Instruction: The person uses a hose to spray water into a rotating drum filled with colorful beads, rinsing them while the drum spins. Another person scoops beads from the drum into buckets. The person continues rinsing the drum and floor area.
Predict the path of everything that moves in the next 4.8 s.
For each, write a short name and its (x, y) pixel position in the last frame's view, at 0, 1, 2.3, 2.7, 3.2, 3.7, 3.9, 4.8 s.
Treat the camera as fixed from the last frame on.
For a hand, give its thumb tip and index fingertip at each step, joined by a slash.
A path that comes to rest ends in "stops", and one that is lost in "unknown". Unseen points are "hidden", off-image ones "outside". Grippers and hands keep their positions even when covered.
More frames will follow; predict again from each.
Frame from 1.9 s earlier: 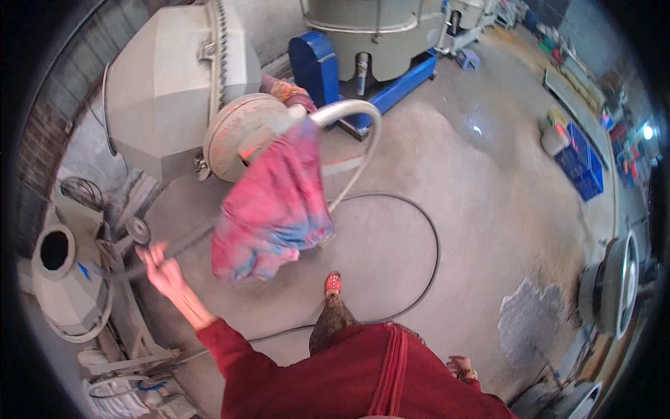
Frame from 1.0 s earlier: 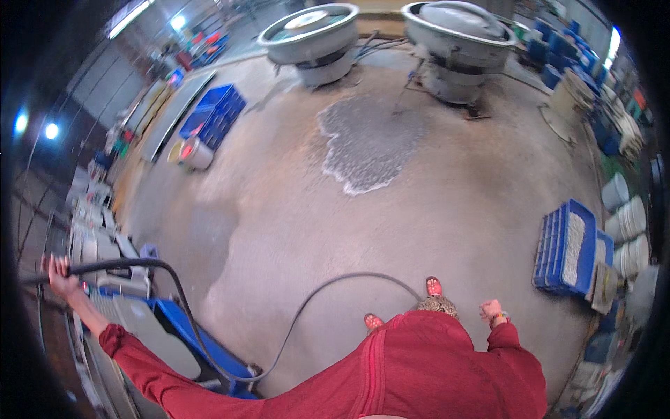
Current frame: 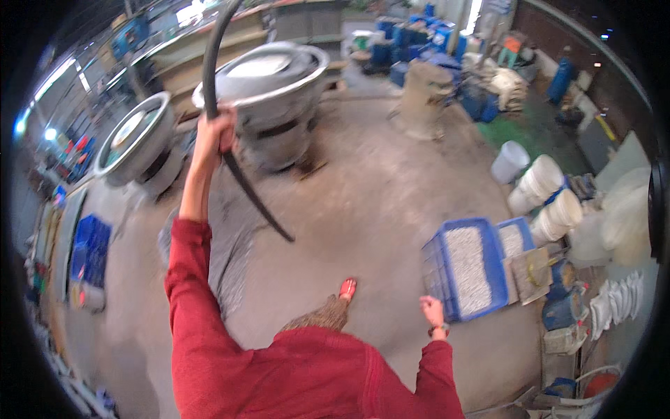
black water hose with blue-valve nozzle: (209, 89) (391, 55) (353, 57) (347, 57) (348, 51) (355, 52) (357, 49) (338, 47)
left hand: (233, 118)/(234, 113) (405, 65)/(403, 66) (365, 55)/(365, 56) (357, 52)/(358, 53) (351, 47)/(352, 48) (360, 45)/(360, 49) (361, 44)/(362, 48) (349, 41)/(349, 43)
right hand: (425, 302)/(422, 299) (464, 119)/(463, 118) (339, 55)/(331, 57) (333, 58)/(326, 62) (341, 53)/(337, 55) (347, 57)/(346, 58) (347, 51)/(345, 53) (320, 50)/(319, 54)

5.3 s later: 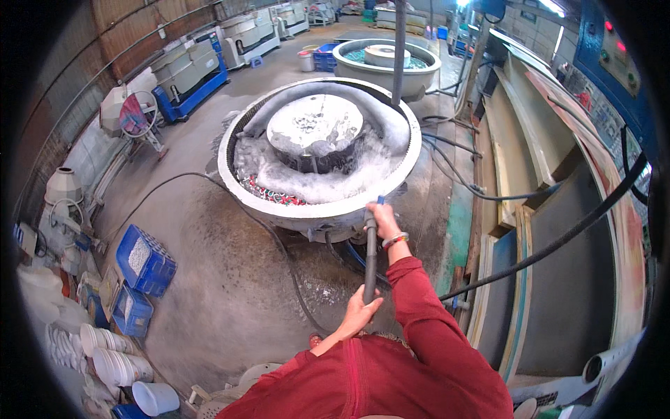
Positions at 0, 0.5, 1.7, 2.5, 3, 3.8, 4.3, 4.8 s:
black water hose with blue-valve nozzle: (371, 257) (347, 254) (351, 229) (403, 213) (397, 214) (355, 218) (276, 231) (283, 224)
left hand: (382, 299)/(376, 293) (375, 292)/(369, 289) (353, 268)/(349, 265) (417, 261)/(416, 259) (412, 262)/(412, 260) (373, 254)/(370, 250) (300, 266)/(298, 264) (298, 262)/(297, 260)
right hand: (368, 203)/(369, 207) (325, 198)/(329, 200) (356, 177)/(358, 180) (394, 162)/(394, 160) (386, 162)/(386, 161) (340, 175)/(342, 174) (258, 191)/(261, 191) (270, 181)/(274, 181)

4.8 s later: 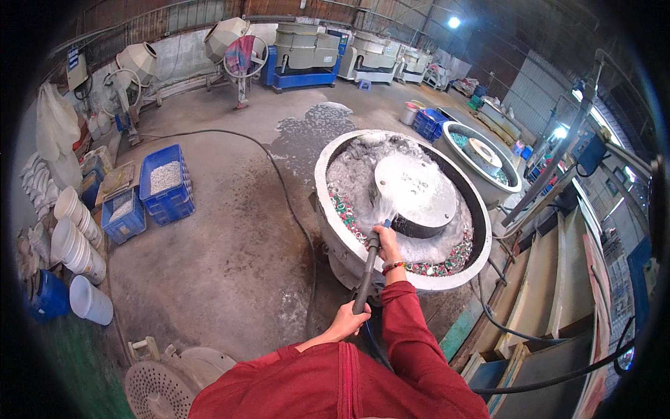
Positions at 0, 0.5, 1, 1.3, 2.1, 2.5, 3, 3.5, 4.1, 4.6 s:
black water hose with blue-valve nozzle: (367, 272) (364, 267) (372, 267) (385, 273) (420, 301) (402, 295) (390, 294) (353, 283) (384, 295) (432, 311)
left hand: (369, 315)/(367, 312) (368, 314)/(367, 311) (375, 317)/(373, 315) (384, 322)/(382, 320) (421, 337)/(418, 331) (414, 334)/(411, 330) (392, 332)/(389, 326) (353, 325)/(351, 318) (380, 334)/(377, 328) (426, 353)/(425, 350)
right hand: (373, 225)/(374, 226) (367, 217)/(369, 216) (378, 221)/(379, 222) (393, 222)/(395, 222) (431, 260)/(429, 262) (403, 246)/(401, 250) (397, 250)/(396, 254) (364, 233)/(365, 235) (404, 252)/(402, 254) (445, 268)/(444, 268)

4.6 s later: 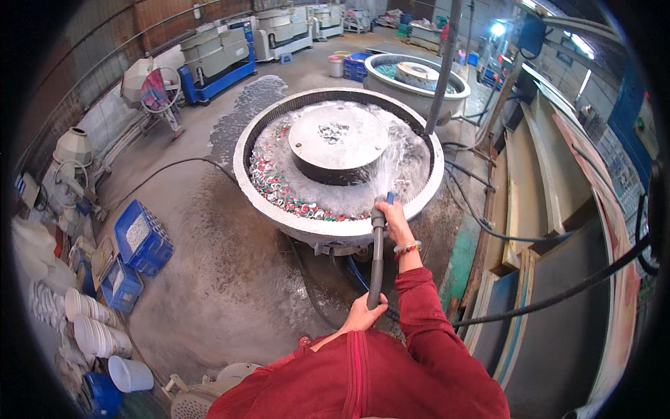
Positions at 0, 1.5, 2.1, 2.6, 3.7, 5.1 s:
black water hose with blue-valve nozzle: (377, 258) (342, 237) (359, 234) (375, 230) (309, 231) (344, 248)
left hand: (385, 306)/(383, 302) (351, 275)/(346, 271) (357, 275)/(354, 269) (374, 277)/(372, 271) (316, 270)/(314, 265) (346, 282)/(343, 276)
right hand: (377, 205)/(378, 205) (341, 187)/(342, 192) (368, 186)/(369, 189) (382, 178)/(384, 179) (308, 177)/(310, 180) (352, 203)/(352, 207)

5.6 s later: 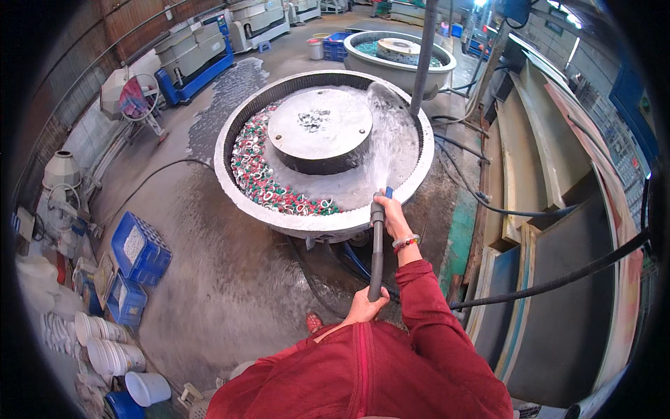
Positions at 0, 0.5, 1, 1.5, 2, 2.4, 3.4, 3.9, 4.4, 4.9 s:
black water hose with blue-valve nozzle: (377, 253) (358, 253) (337, 249) (317, 242) (310, 229) (346, 237) (332, 244) (355, 241) (326, 245) (367, 248)
left hand: (387, 298)/(386, 296) (380, 295)/(378, 293) (360, 290)/(359, 288) (341, 285)/(338, 284) (334, 279)/(331, 277) (356, 281)/(352, 277) (354, 286)/(350, 283) (370, 288)/(367, 286) (355, 287)/(350, 285) (380, 295)/(377, 291)
right hand: (375, 197)/(379, 189) (344, 201)/(345, 193) (322, 194)/(324, 197) (301, 190)/(303, 192) (297, 171)/(300, 171) (346, 181)/(348, 184) (320, 194)/(323, 195) (351, 186)/(352, 187) (311, 193)/(312, 193) (364, 197)/(364, 197)

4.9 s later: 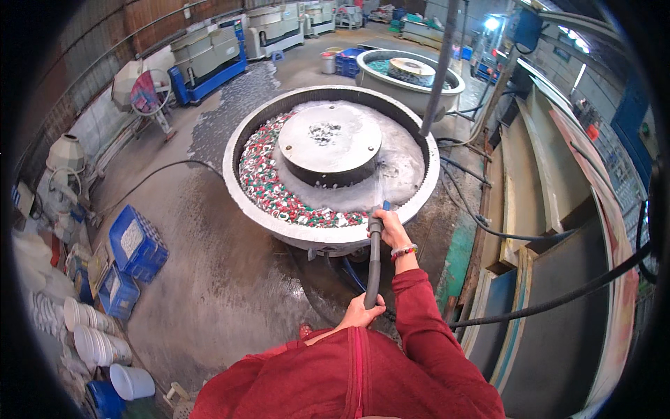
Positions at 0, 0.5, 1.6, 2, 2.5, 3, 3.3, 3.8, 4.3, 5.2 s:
black water hose with blue-valve nozzle: (374, 262) (365, 260) (279, 252) (286, 249) (335, 256) (367, 258) (363, 264) (362, 263) (418, 272) (444, 222)
left hand: (384, 307)/(381, 304) (379, 302)/(375, 299) (293, 292)/(290, 289) (293, 294)/(290, 289) (339, 298)/(335, 292) (381, 303)/(376, 298) (372, 308)/(366, 303) (378, 307)/(371, 301) (418, 323)/(413, 315) (451, 242)/(446, 245)
right hand: (374, 213)/(373, 213) (360, 212)/(358, 214) (274, 198)/(277, 193) (290, 193)/(296, 191) (342, 206)/(347, 205) (368, 204)/(374, 187) (375, 225)/(370, 209) (357, 211)/(358, 198) (424, 216)/(428, 205) (474, 267)/(470, 261)

